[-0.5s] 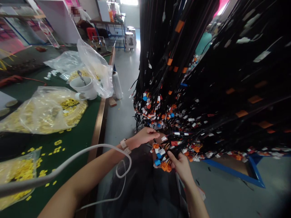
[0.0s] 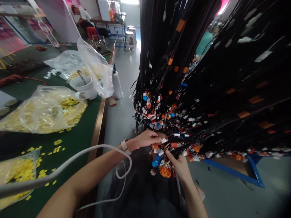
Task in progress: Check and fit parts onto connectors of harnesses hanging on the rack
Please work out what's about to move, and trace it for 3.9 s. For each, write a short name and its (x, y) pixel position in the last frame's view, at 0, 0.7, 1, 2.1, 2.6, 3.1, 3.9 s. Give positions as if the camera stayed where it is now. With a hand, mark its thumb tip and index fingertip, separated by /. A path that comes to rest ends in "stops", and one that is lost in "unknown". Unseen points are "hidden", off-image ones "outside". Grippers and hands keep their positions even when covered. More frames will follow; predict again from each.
black wire harness with orange and blue connectors: (164, 157) (168, 157) (173, 161) (165, 156) (166, 155) (166, 157) (172, 160)
left hand: (164, 140)/(157, 145) (166, 144)/(160, 155) (158, 140)/(157, 144) (163, 146)/(162, 143) (159, 134)/(158, 136) (160, 141)/(159, 137) (163, 141)/(162, 142)
right hand: (167, 152)/(168, 152) (171, 145)/(167, 145) (174, 146)/(175, 157) (171, 146)/(167, 144) (168, 152)/(169, 151) (168, 150)/(166, 153) (170, 147)/(172, 147)

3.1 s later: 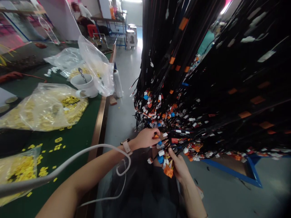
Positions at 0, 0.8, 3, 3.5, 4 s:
black wire harness with orange and blue connectors: (166, 156) (172, 159) (169, 157) (167, 154) (171, 157)
small yellow plastic insert: hidden hidden (66, 136) outside (163, 166)
left hand: (160, 140)/(160, 136) (163, 140)/(163, 141) (66, 140)/(65, 137) outside (163, 170)/(164, 168)
right hand: (168, 149)/(166, 152) (171, 146)/(172, 146) (168, 146)/(170, 144) (168, 143)/(170, 143) (169, 147)/(175, 147)

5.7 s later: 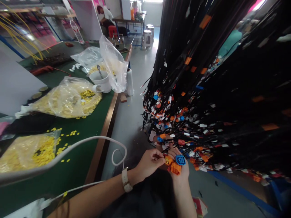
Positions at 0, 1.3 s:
left hand: (166, 160)/(164, 160) (169, 167)/(171, 160)

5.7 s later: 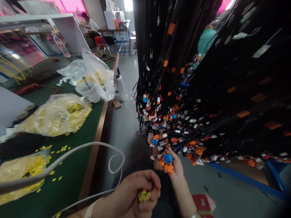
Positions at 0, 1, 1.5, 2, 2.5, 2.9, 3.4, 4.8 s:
small yellow plastic insert: hidden (161, 152) (159, 150) (159, 152) (159, 152) (157, 150) (156, 147) (158, 151)
left hand: (157, 189)/(159, 188) (163, 152)/(165, 151) (161, 151)/(162, 151) (161, 151)/(160, 151) (160, 151)/(160, 151) (157, 149)/(157, 149) (156, 147)/(156, 144) (159, 149)/(157, 150)
right hand: (168, 147)/(168, 147) (166, 145)/(166, 148) (166, 143)/(167, 147) (164, 145)/(165, 147) (165, 145)/(166, 147) (164, 151)/(164, 146) (163, 151)/(163, 146) (162, 153)/(165, 152)

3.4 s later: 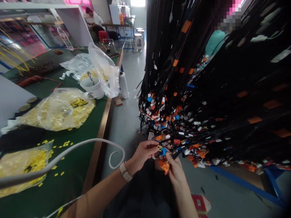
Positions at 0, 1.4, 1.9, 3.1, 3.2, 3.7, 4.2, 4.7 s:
small yellow plastic insert: (160, 148) (162, 152) hidden (163, 153) (163, 153) (163, 155) (162, 152) (162, 152)
left hand: (161, 148)/(160, 145) (164, 150)/(161, 151) (165, 153)/(164, 151) (164, 154)/(164, 151) (164, 154)/(164, 152) (164, 154)/(163, 153) (164, 151)/(164, 149) (154, 148)/(154, 142)

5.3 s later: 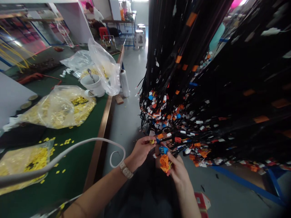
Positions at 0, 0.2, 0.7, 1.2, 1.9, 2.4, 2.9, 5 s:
small yellow plastic insert: (152, 142) (157, 141) (163, 146) (165, 149) (165, 150) (165, 150) (166, 151) (167, 158)
left hand: (157, 144)/(155, 139) (156, 140)/(157, 139) (163, 148)/(164, 146) (163, 150)/(167, 151) (164, 153)/(166, 155) (163, 152)/(165, 154) (162, 153)/(165, 154) (167, 163)/(170, 156)
right hand: (167, 152)/(167, 144) (167, 147)/(168, 142) (168, 145)/(168, 142) (169, 144)/(169, 143) (168, 144)/(169, 143) (169, 145)/(169, 142) (169, 145)/(169, 142) (168, 151)/(170, 147)

